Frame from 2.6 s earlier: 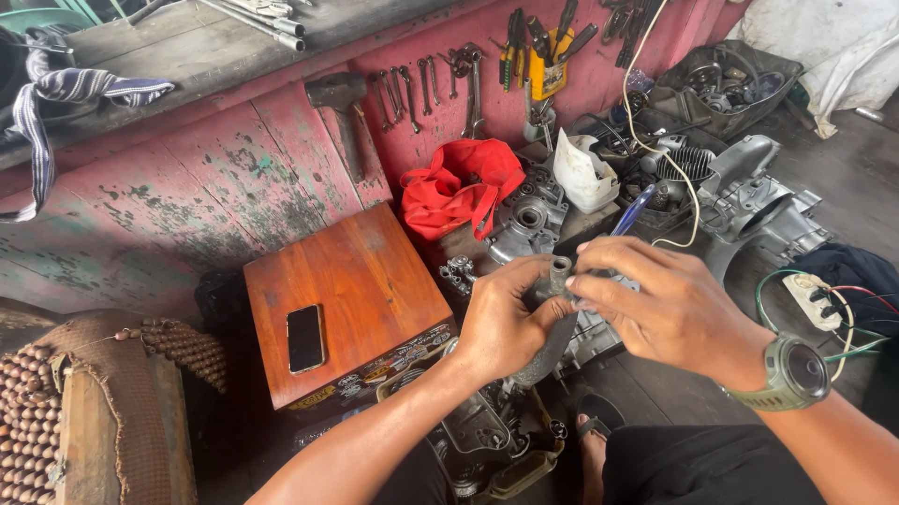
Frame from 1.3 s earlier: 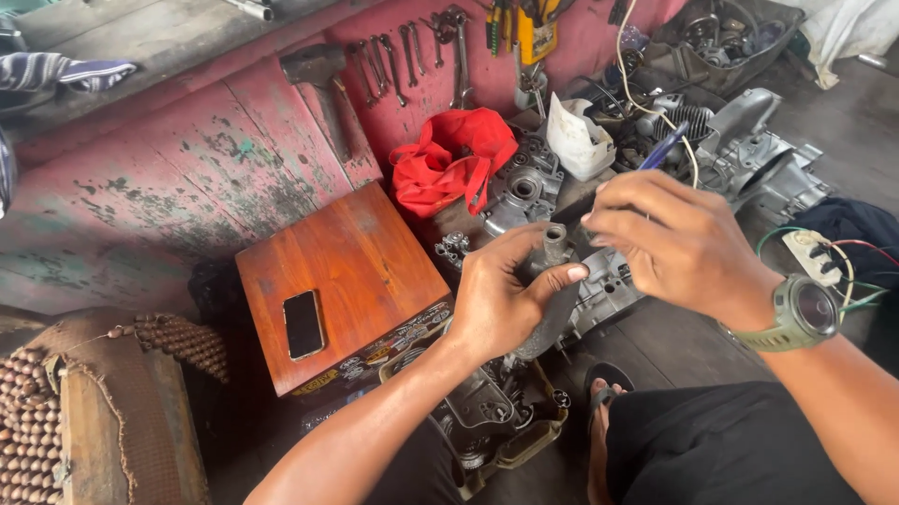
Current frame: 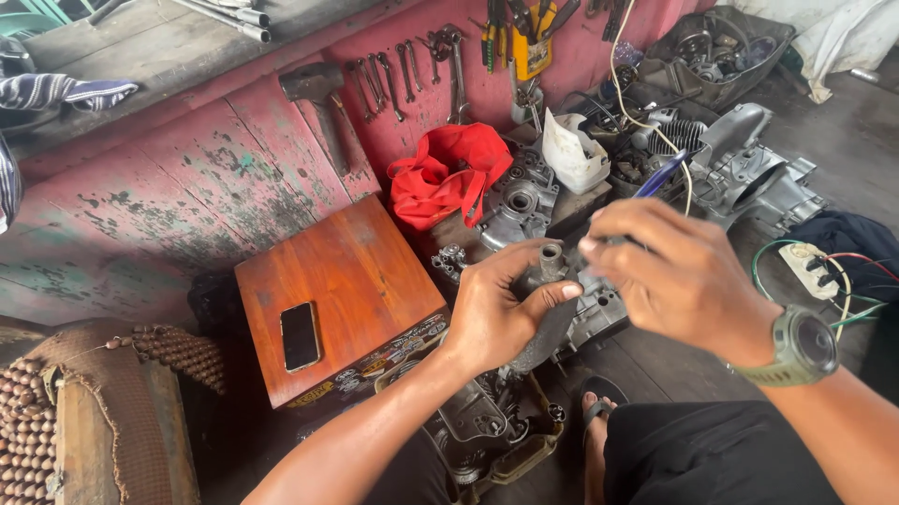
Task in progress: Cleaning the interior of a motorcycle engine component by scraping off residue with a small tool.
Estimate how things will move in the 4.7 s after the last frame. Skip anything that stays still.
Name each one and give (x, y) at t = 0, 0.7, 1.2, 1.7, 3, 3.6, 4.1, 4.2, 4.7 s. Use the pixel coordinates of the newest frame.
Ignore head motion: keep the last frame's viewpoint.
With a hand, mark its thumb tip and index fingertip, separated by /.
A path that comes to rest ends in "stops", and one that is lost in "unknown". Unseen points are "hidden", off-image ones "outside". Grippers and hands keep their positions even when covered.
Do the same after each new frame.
round gray metal engine cover: (545, 320) (547, 317) (552, 308) (544, 294) (567, 277) (565, 275) (576, 272) (578, 275) (559, 276)
small blue-handled scraping tool: (642, 196) (630, 203) (646, 187) (634, 182) (667, 184) (670, 187) (688, 189) stops
left hand: (578, 290)/(562, 253) (580, 288)/(569, 258) (577, 279)/(559, 238) (571, 274)/(551, 231) (577, 262)/(550, 229) (582, 266)/(557, 226) (576, 262)/(564, 222) (574, 259)/(565, 223) (583, 280)/(574, 240)
right hand: (591, 257)/(603, 259) (598, 256)/(582, 267) (612, 232)/(624, 247) (614, 223)/(603, 236) (621, 201)/(623, 212) (609, 220)/(604, 234) (625, 214)/(632, 210) (622, 225)/(622, 220) (648, 217)/(649, 198)

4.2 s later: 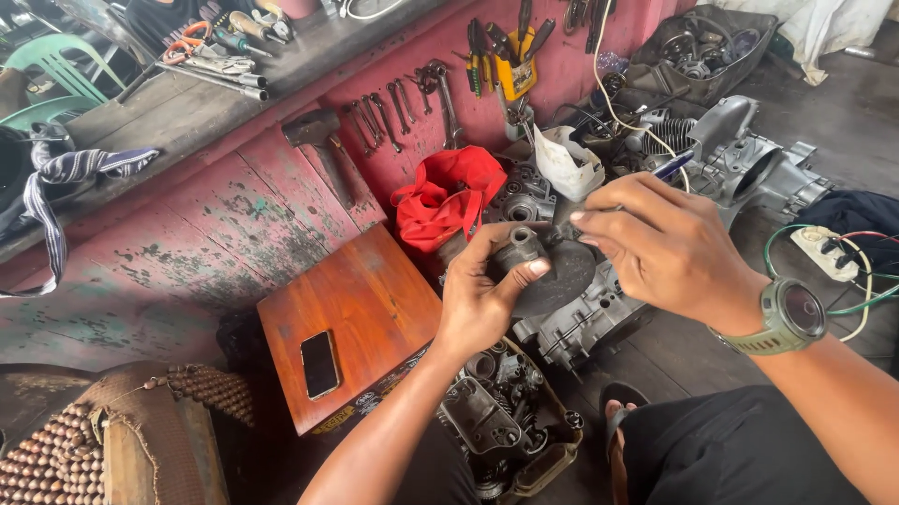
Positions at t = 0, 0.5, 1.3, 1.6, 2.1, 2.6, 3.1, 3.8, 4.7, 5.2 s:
round gray metal engine cover: (552, 278) (537, 280) (561, 290) (557, 290) (549, 293) (540, 297) (534, 307) (523, 328) (520, 345) (519, 347)
small blue-handled scraping tool: (632, 192) (636, 193) (631, 207) (629, 202) (625, 199) (612, 211) (602, 230) (595, 222) (626, 244) (629, 247)
left hand: (545, 263)/(536, 230) (559, 282)/(548, 245) (554, 282)/(543, 242) (552, 271)/(539, 240) (545, 276)/(528, 248) (502, 253)/(520, 245) (505, 249)/(540, 237) (517, 253)/(552, 268) (518, 259)/(551, 280) (526, 267)/(560, 242)
right hand: (586, 227)/(583, 223) (608, 218)/(606, 201) (611, 224)/(610, 203) (609, 221)/(606, 199) (606, 216)/(602, 195) (591, 224)/(589, 202) (581, 237)/(579, 222) (557, 245)/(573, 252) (563, 254)/(581, 282) (567, 266)/(584, 283)

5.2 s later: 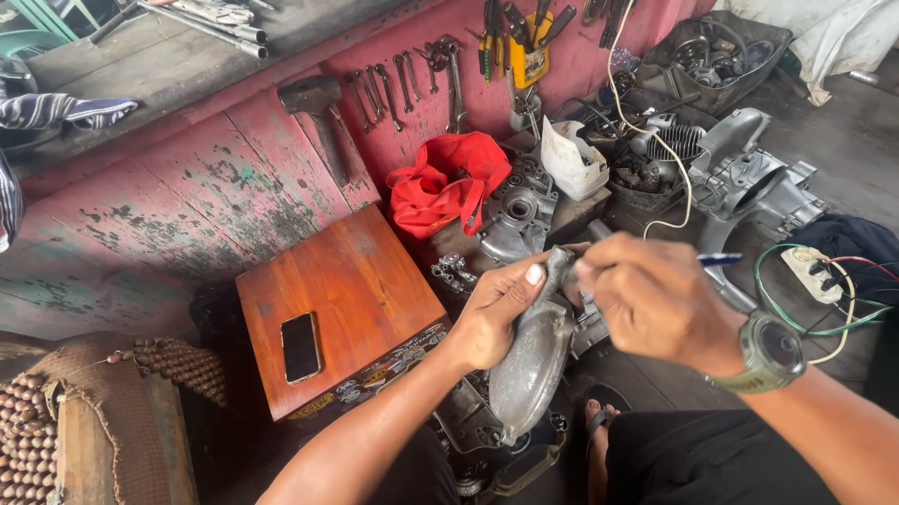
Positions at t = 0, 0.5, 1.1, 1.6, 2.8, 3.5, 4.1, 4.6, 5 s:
left hand: (544, 275)/(581, 250) (545, 274)/(582, 253) (544, 271)/(587, 257) (543, 269)/(583, 253) (548, 268)/(586, 284) (546, 261)/(580, 260) (545, 271)/(585, 284) (540, 265)/(577, 267) (545, 268)/(582, 268)
right hand: (587, 277)/(602, 295) (590, 278)/(603, 300) (575, 290)/(586, 316) (575, 286)/(587, 309) (589, 265)/(604, 290) (574, 285)/(589, 309) (587, 273)/(602, 296) (580, 287)/(595, 306) (588, 280)/(601, 298)

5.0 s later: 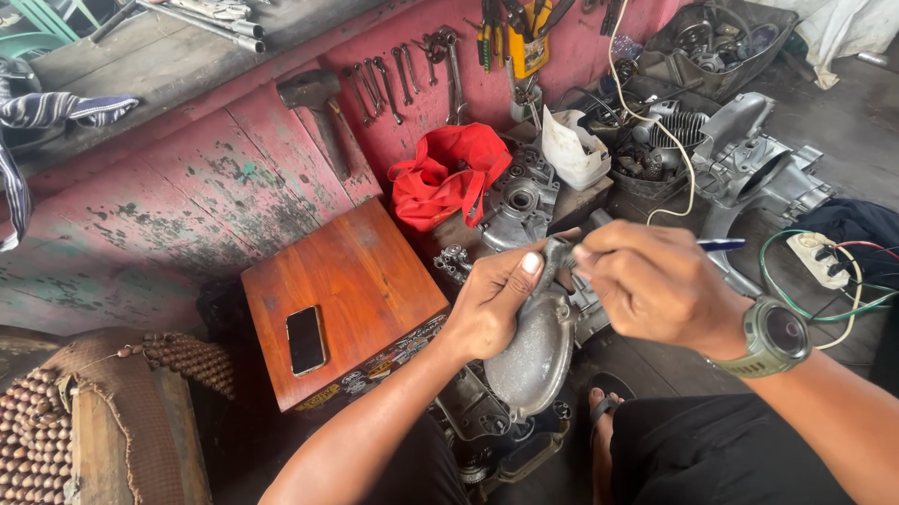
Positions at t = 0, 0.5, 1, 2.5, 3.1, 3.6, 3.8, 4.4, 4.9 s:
round gray metal engine cover: (532, 346) (536, 341) (547, 339) (549, 347) (554, 332) (567, 321) (573, 312) stops
small blue-handled scraping tool: (653, 251) (658, 248) (662, 248) (688, 221) (665, 221) (648, 227) (640, 230) (642, 238) (622, 214)
left hand: (542, 250)/(580, 251) (539, 263)/(568, 238) (544, 259)/(570, 226) (547, 276)/(578, 247) (545, 267)/(567, 248) (553, 271)/(558, 248) (556, 271)/(564, 246) (556, 273)/(562, 245) (550, 269)/(555, 244)
right hand: (585, 262)/(598, 280) (586, 260)/(607, 268) (585, 254)/(600, 270) (629, 220)/(648, 213) (602, 229)/(605, 234) (573, 258)/(587, 270) (600, 225)/(607, 241) (594, 236)/(601, 252) (577, 253)/(579, 264)

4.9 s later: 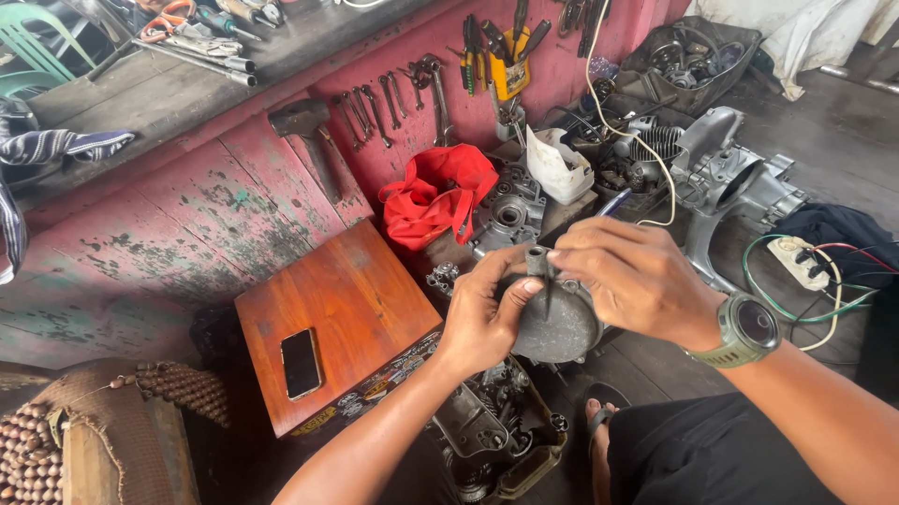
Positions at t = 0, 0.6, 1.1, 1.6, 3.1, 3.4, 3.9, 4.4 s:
round gray metal engine cover: (555, 320) (546, 319) (549, 321) (547, 321) (553, 380) (534, 378) (526, 348) (579, 304)
small blue-handled scraping tool: (596, 224) (592, 225) (600, 218) (590, 223) (620, 277) (597, 292) (571, 282) (623, 256)
left hand: (534, 280)/(538, 255) (530, 276)/(531, 250) (528, 276)/(531, 250) (528, 277)/(530, 252) (514, 313)/(531, 283) (511, 311)/(520, 297) (486, 273)/(500, 260) (540, 257)/(549, 232)
right hand: (557, 263)/(559, 273) (553, 261)/(552, 266) (558, 258)/(558, 259) (553, 263)/(545, 265) (604, 269)/(589, 252) (572, 294)/(548, 274) (561, 280)/(531, 260) (611, 258)/(591, 242)

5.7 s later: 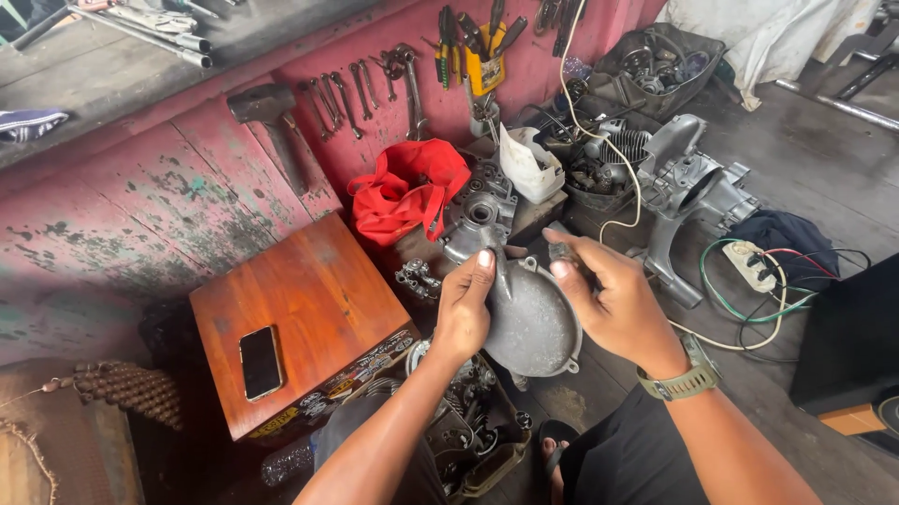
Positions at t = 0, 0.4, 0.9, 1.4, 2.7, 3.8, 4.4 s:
round gray metal engine cover: (531, 318) (549, 304) (535, 313) (543, 332) (542, 353) (526, 345) (513, 347)
small blue-handled scraping tool: (579, 264) (604, 243) (584, 253) (574, 255) (611, 286) (610, 275) (611, 274)
left hand: (486, 249)/(524, 251) (501, 258)/(521, 261) (505, 257)/(512, 265) (521, 274)/(528, 273) (530, 284)/(540, 295) (527, 305)/(525, 290) (514, 295)/(511, 293)
right hand: (558, 261)/(540, 239) (577, 250)/(561, 245) (560, 253)/(553, 252) (584, 255)/(566, 235) (592, 281)/(588, 279) (566, 290)/(566, 299) (562, 287)/(564, 289)

